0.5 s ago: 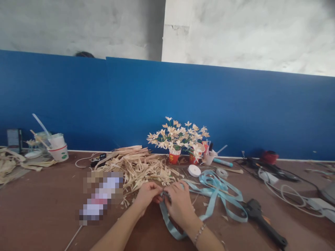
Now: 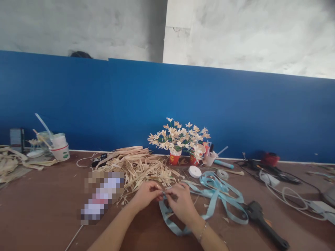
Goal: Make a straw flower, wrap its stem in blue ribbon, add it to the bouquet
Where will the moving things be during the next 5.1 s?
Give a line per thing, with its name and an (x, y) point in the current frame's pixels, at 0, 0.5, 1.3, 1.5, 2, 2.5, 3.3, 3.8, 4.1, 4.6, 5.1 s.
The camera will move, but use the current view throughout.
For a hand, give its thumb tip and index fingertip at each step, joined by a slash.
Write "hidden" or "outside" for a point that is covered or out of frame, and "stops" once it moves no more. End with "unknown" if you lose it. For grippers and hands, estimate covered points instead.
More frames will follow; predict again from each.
right hand: (168, 194)/(164, 196) (166, 199)/(165, 195) (169, 193)/(166, 197) (168, 196)/(167, 200) (168, 195)/(166, 197) (167, 198)/(167, 201) (169, 193)/(168, 199) (167, 196)/(167, 202) (169, 200)/(170, 206) (170, 193)/(167, 196) (170, 191)/(167, 194)

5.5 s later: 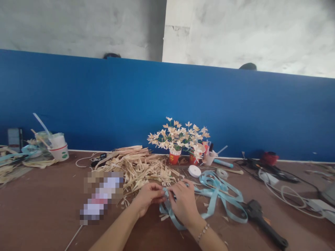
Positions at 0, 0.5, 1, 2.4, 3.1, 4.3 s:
light blue ribbon: (170, 214) (169, 212) (168, 210) (167, 211) (165, 209) (171, 207)
right hand: (171, 190)/(168, 194) (172, 190)/(170, 193) (168, 193)/(168, 196) (170, 200)/(166, 198) (171, 189)/(168, 192) (173, 192)/(172, 197)

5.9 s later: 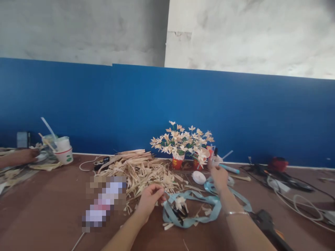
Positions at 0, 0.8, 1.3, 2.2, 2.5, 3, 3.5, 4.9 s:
straw flower on a thin stem: (181, 204) (182, 213) (182, 219) (178, 219) (182, 217) (179, 218) hidden hidden
left hand: (165, 188)/(164, 192) (169, 194)/(166, 198) (172, 199)/(169, 203) (168, 195)/(166, 199) (168, 195)/(165, 199) (168, 194)/(166, 199) (167, 193)/(166, 196) (167, 191)/(166, 197)
right hand: (209, 166)/(209, 168) (180, 185)/(176, 186) (170, 202)/(169, 191) (174, 205)/(170, 196) (177, 195)/(174, 196) (174, 200)/(170, 202) (171, 202)/(168, 199) (172, 196)/(171, 201)

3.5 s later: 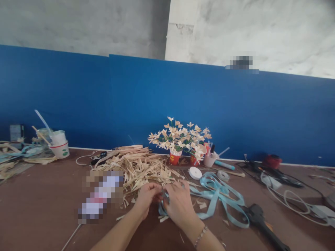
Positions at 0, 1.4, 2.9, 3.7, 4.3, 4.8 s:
right hand: (167, 197)/(164, 193) (168, 190)/(167, 195) (169, 190)/(167, 194) (170, 189)/(168, 192) (166, 194)/(166, 197) (168, 190)/(167, 194)

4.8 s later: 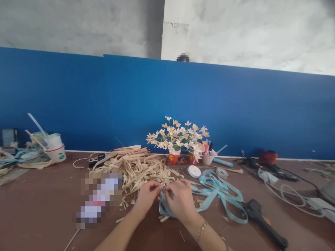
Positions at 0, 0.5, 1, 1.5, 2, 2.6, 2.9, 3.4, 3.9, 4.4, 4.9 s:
straw flower on a thin stem: (178, 211) (179, 212) (176, 211) (173, 210) (177, 211) (181, 212) (183, 213) (177, 198) (177, 200) (174, 226) (175, 229)
left hand: (164, 186)/(163, 190) (164, 187)/(161, 192) (164, 188)/(161, 191) (162, 186)/(161, 187) (164, 187)/(162, 191) (163, 187)/(162, 186) (166, 191)/(164, 195) (160, 185)/(159, 189) (161, 185)/(159, 188) (163, 196)/(160, 201) (164, 197)/(161, 202)
right hand: (168, 190)/(166, 194) (165, 193)/(165, 199) (169, 188)/(167, 193) (166, 193)/(164, 194) (169, 192)/(165, 190) (169, 188)/(166, 191) (172, 192)/(171, 198) (193, 164)/(192, 165) (201, 169)/(199, 170) (168, 210)/(163, 199) (168, 209)/(163, 202)

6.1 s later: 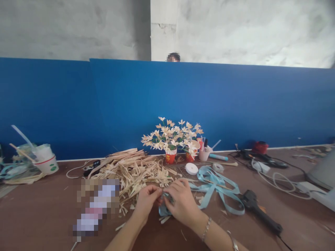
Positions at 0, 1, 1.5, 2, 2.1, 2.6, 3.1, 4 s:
right hand: (167, 196)/(163, 195) (168, 199)/(166, 199) (168, 194)/(168, 198) (168, 198)/(170, 206) (168, 199)/(168, 206) (169, 193)/(169, 198) (169, 192)/(167, 197) (170, 193)/(169, 198)

